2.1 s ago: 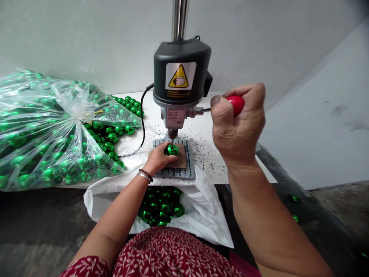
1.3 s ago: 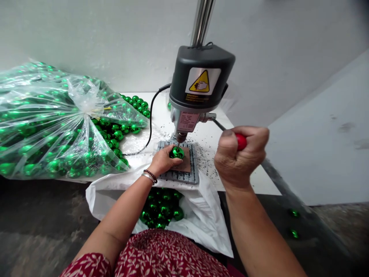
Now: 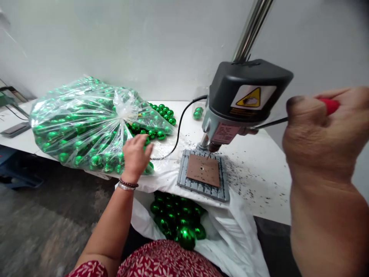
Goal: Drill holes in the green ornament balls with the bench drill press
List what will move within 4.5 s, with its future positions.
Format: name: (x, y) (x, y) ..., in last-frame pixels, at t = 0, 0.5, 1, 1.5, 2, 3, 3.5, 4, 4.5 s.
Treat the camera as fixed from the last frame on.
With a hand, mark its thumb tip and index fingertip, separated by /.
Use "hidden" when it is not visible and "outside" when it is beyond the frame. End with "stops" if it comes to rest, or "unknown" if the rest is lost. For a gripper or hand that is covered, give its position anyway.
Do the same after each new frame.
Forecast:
drill press lever with red knob: (326, 106) (327, 112) (325, 123) (325, 126) (324, 127) (328, 93) (333, 105) (313, 148) (296, 163)
green ornament ball: hidden hidden hidden (172, 142) (180, 154) (201, 161) (205, 164) stops
left hand: (153, 148)/(149, 140) (127, 135)/(119, 132) (164, 145)/(169, 138) (172, 146)/(175, 139) (178, 146)/(183, 147) (204, 168)/(201, 154) (210, 173)/(206, 155) (209, 173)/(206, 156) (210, 174)/(209, 161)
right hand: (298, 100)/(298, 104) (290, 104)/(305, 111) (291, 115)/(307, 120) (295, 115)/(304, 119) (295, 118)/(305, 120) (294, 87)/(320, 96) (300, 95)/(313, 103) (290, 134)/(300, 140) (277, 150)/(281, 153)

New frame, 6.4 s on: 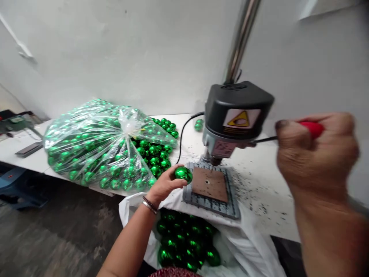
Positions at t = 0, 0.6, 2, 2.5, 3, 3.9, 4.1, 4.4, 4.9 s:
drill press lever with red knob: (311, 129) (316, 133) (315, 135) (316, 136) (315, 135) (315, 151) (311, 160) (305, 167) (295, 178)
green ornament ball: (183, 175) (194, 172) (205, 175) (207, 177) (206, 173) (210, 179) stops
left hand: (188, 182)/(185, 167) (187, 161)/(192, 161) (211, 182)/(206, 167) (211, 186)/(211, 170) (210, 178)/(207, 169) (214, 187)/(212, 170) stops
right hand: (293, 130)/(306, 130) (289, 121)/(298, 128) (289, 123)/(295, 130) (291, 122)/(296, 130) (288, 121)/(291, 129) (288, 143)/(301, 150) (286, 148)/(298, 155) (282, 155)/(291, 160) (271, 170)/(274, 172)

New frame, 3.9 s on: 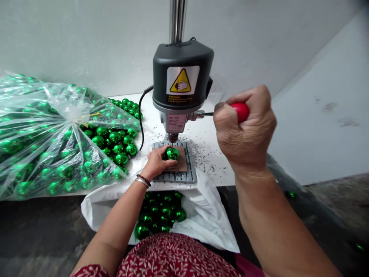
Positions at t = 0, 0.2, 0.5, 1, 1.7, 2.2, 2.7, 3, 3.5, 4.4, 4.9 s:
drill press lever with red knob: (239, 112) (236, 121) (233, 129) (226, 140) (241, 82) (239, 82) (240, 83) (239, 83) (240, 83) (240, 87) (239, 103)
green ornament ball: (171, 155) (172, 155) (172, 155) (172, 154) (163, 182) hidden hidden hidden hidden hidden hidden
green ornament ball: (131, 149) (131, 149) (131, 149) (131, 149) (131, 149) (133, 150) (151, 152) (159, 157) (157, 154) (170, 154) (172, 154)
left hand: (175, 162)/(173, 147) (175, 162)/(173, 147) (175, 162)/(173, 148) (176, 162)/(172, 148) (160, 177)/(159, 159) (132, 154)/(135, 145) (150, 152)/(153, 151) (158, 159)/(161, 151) (162, 158)/(159, 146) (173, 161)/(172, 148) (175, 163)/(174, 149)
right hand: (221, 107)/(230, 113) (220, 113)/(228, 118) (217, 121)/(224, 124) (210, 137)/(212, 138) (216, 83)/(226, 84) (214, 79)/(227, 83) (214, 78)/(226, 83) (216, 76)/(226, 83) (217, 76)/(226, 84) (219, 77)/(226, 86) (218, 95)/(225, 100)

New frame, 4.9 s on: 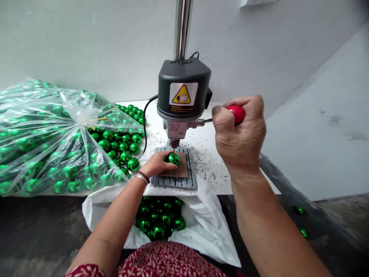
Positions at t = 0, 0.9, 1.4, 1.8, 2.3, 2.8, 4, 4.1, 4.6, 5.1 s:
drill press lever with red knob: (235, 115) (222, 152) (230, 136) (238, 105) (237, 112) (234, 114) (235, 85) (235, 85) (237, 98) (230, 136)
green ornament ball: (173, 159) (173, 159) (173, 160) (168, 194) hidden hidden hidden hidden hidden hidden
green ornament ball: (133, 164) (133, 164) (133, 164) (133, 164) (137, 166) (150, 161) (169, 158) (170, 158) (173, 159) (173, 159)
left hand: (176, 168)/(175, 155) (177, 168)/(176, 157) (177, 168)/(175, 155) (163, 185)/(162, 165) (139, 172)/(138, 162) (145, 155)/(154, 157) (174, 161)/(171, 156) (175, 162)/(171, 155) (178, 166)/(175, 154) (178, 166)/(175, 157)
right hand: (217, 107)/(223, 111) (209, 144)/(214, 144) (216, 129)/(218, 131) (214, 105)/(225, 104) (217, 109)/(227, 110) (218, 109)/(225, 111) (219, 78)/(232, 87) (217, 81)/(232, 89) (218, 91)/(230, 98) (216, 127)/(220, 132)

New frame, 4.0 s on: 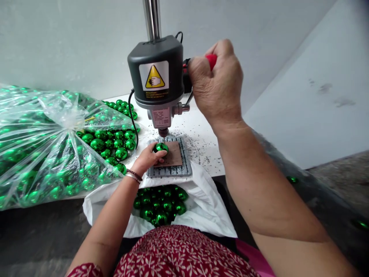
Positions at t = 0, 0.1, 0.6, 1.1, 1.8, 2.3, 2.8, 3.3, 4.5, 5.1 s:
drill press lever with red knob: (210, 62) (210, 62) (212, 75) (211, 117) (206, 134) (211, 74) (215, 74) (215, 75) (213, 81) (213, 82)
green ornament ball: (161, 149) (162, 149) (166, 149) (165, 150) (165, 151) (164, 152) (158, 192) hidden hidden hidden
green ornament ball: (121, 169) (121, 169) (121, 169) (121, 169) (121, 169) (121, 169) (121, 169) (124, 170) (155, 151) (161, 150)
left hand: (167, 152)/(164, 147) (167, 152)/(164, 146) (171, 155)/(168, 145) (171, 156)/(167, 147) (171, 156)/(169, 149) (169, 159)/(167, 148) (155, 186)/(152, 164) (127, 175)/(128, 163) (158, 151)/(157, 146) (167, 153)/(162, 143)
right hand: (193, 56)/(207, 64) (193, 60)/(207, 66) (194, 71)/(205, 76) (196, 110)/(201, 114) (194, 130)/(196, 128) (192, 73)/(200, 82) (196, 72)/(201, 77) (193, 68)/(200, 75) (194, 76)/(204, 82) (195, 77)/(205, 82)

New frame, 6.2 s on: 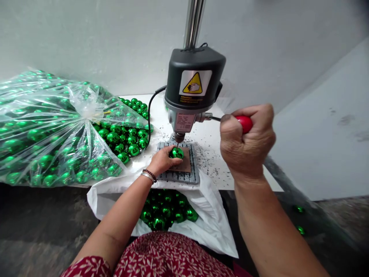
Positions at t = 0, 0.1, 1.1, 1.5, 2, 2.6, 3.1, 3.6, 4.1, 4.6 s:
drill press lever with red knob: (243, 124) (242, 129) (251, 96) (252, 90) (251, 94) (251, 98) (251, 100) stops
green ornament ball: (177, 154) (177, 154) (175, 154) (161, 197) hidden hidden hidden hidden hidden hidden
green ornament ball: hidden hidden hidden hidden (135, 147) (159, 153) (170, 151) (175, 154) (173, 150) (177, 154)
left hand: (181, 161)/(177, 147) (181, 161)/(177, 147) (181, 161)/(178, 150) (154, 164)/(154, 154) (140, 153)/(135, 143) (162, 153)/(161, 151) (176, 154)/(171, 147) (179, 161)/(174, 145) (178, 152)/(175, 148) (179, 161)/(177, 146)
right hand: (227, 117)/(232, 122) (227, 120)/(232, 125) (230, 91)/(235, 100) (232, 84)/(233, 91) (233, 82)/(234, 92) (232, 90)/(240, 95) (233, 90)/(242, 98) (233, 91)/(243, 99) (233, 92)/(247, 99) (229, 92)/(246, 98)

